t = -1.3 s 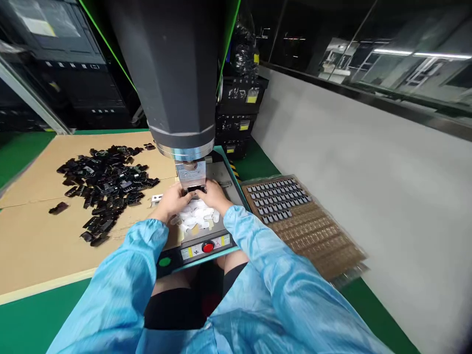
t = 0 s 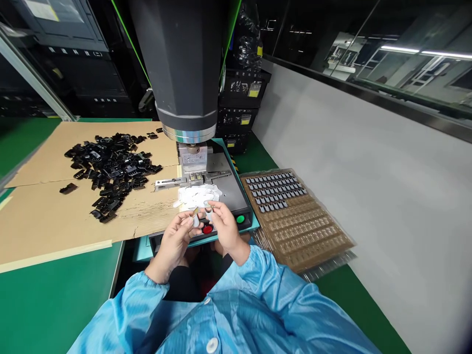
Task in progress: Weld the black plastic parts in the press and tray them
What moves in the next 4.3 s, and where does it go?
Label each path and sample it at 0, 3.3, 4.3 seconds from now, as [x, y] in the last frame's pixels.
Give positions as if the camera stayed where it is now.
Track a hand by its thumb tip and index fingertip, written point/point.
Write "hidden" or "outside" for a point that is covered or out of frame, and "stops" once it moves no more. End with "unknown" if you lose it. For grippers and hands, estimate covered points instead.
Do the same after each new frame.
black and white welded part: [195, 220] [289, 203] [289, 203]
black and white welded part: [209, 212] [293, 202] [293, 202]
right hand: [209, 213]/[207, 204] [255, 196]/[252, 192] [221, 198]/[218, 198]

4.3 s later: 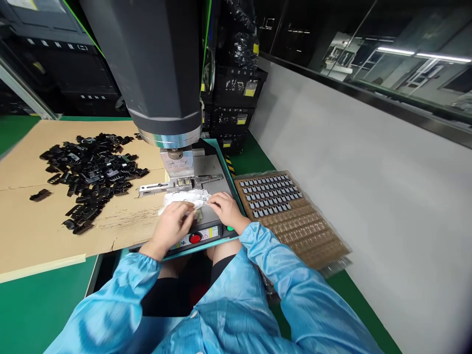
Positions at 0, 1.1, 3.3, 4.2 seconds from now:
left hand: [194, 211]/[193, 210] [181, 189]/[183, 187] [89, 226]/[75, 215] [91, 230]/[97, 223]
right hand: [210, 204]/[207, 204] [189, 190]/[182, 179] [175, 199]/[175, 189] [103, 214]/[100, 207]

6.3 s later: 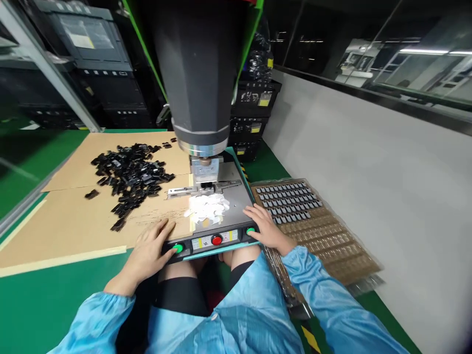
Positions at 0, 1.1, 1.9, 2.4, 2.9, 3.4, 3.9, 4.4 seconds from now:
left hand: [176, 245]/[175, 221] [122, 207]/[119, 207] [103, 218]/[102, 221] [124, 201]/[119, 201] [134, 205]/[130, 204] [139, 200]/[137, 196] [134, 198]/[133, 198] [126, 201]/[123, 203]
right hand: [252, 230]/[244, 211] [229, 199]/[228, 192] stops

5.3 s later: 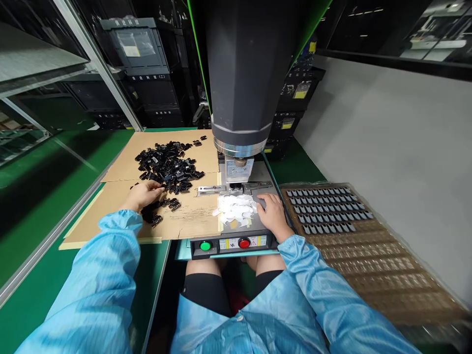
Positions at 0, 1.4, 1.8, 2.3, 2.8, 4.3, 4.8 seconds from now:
black plastic part: [233, 186] [236, 218] [236, 233] [232, 238] [233, 240] [370, 233] [361, 230]
black plastic part: [240, 186] [244, 216] [243, 231] [250, 236] [248, 238] [378, 233] [372, 230]
right hand: [260, 204]/[257, 198] [242, 223]/[243, 213] [241, 239]/[242, 226] [249, 236]/[247, 224] [247, 238]/[245, 227] [366, 237]/[372, 233] [368, 235]/[367, 229]

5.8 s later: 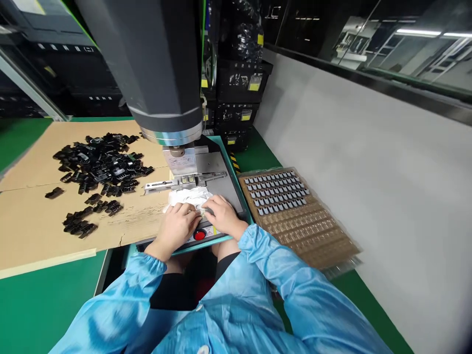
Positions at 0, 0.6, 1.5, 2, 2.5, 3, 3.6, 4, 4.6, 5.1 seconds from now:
black plastic part: hidden hidden hidden hidden [100, 221] [116, 211] [173, 183] [185, 180] [185, 177] hidden
black plastic part: [113, 207] [113, 207] [113, 207] [113, 207] [109, 208] [133, 204] [194, 178] [191, 179] [191, 176] hidden
small white plastic piece: hidden [156, 211] [184, 179] [180, 178] [180, 178] [180, 178] [180, 178] hidden hidden hidden
small white plastic piece: hidden [210, 198] [190, 178] [187, 176] [187, 176] [187, 176] [187, 176] hidden hidden hidden
left hand: [199, 218]/[199, 213] [151, 213]/[149, 208] [183, 185]/[187, 185] [168, 198]/[171, 189] [102, 228]/[105, 219] [118, 215]/[114, 219] [170, 188]/[173, 184] [187, 184]/[188, 177] [155, 242]/[154, 216] [181, 222]/[168, 198]
right hand: [207, 212]/[202, 209] [211, 202]/[210, 202] [194, 184]/[190, 178] [190, 187]/[186, 179] [116, 211]/[109, 207] [138, 206]/[131, 204] [195, 181]/[192, 175] [193, 184]/[191, 177] [235, 221]/[230, 202] [208, 210]/[211, 188]

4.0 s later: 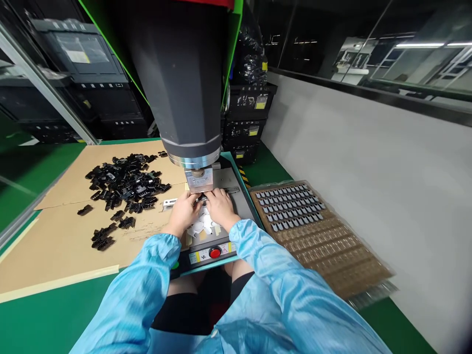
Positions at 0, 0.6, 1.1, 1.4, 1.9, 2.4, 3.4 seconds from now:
black plastic part: [199, 197] [199, 194] hidden hidden hidden [200, 196] [201, 240]
black plastic part: [205, 196] [205, 193] hidden hidden hidden [209, 195] [208, 237]
left hand: [202, 201]/[203, 194] [171, 260]/[170, 233] [197, 240]/[183, 215] [209, 228]/[197, 208] [194, 209]/[188, 198] [204, 197]/[199, 189] [202, 248]/[198, 237]
right hand: [208, 201]/[205, 194] [249, 239]/[243, 219] [222, 227]/[224, 204] [212, 224]/[214, 203] [212, 207]/[214, 190] [205, 198]/[207, 186] [207, 245]/[206, 233]

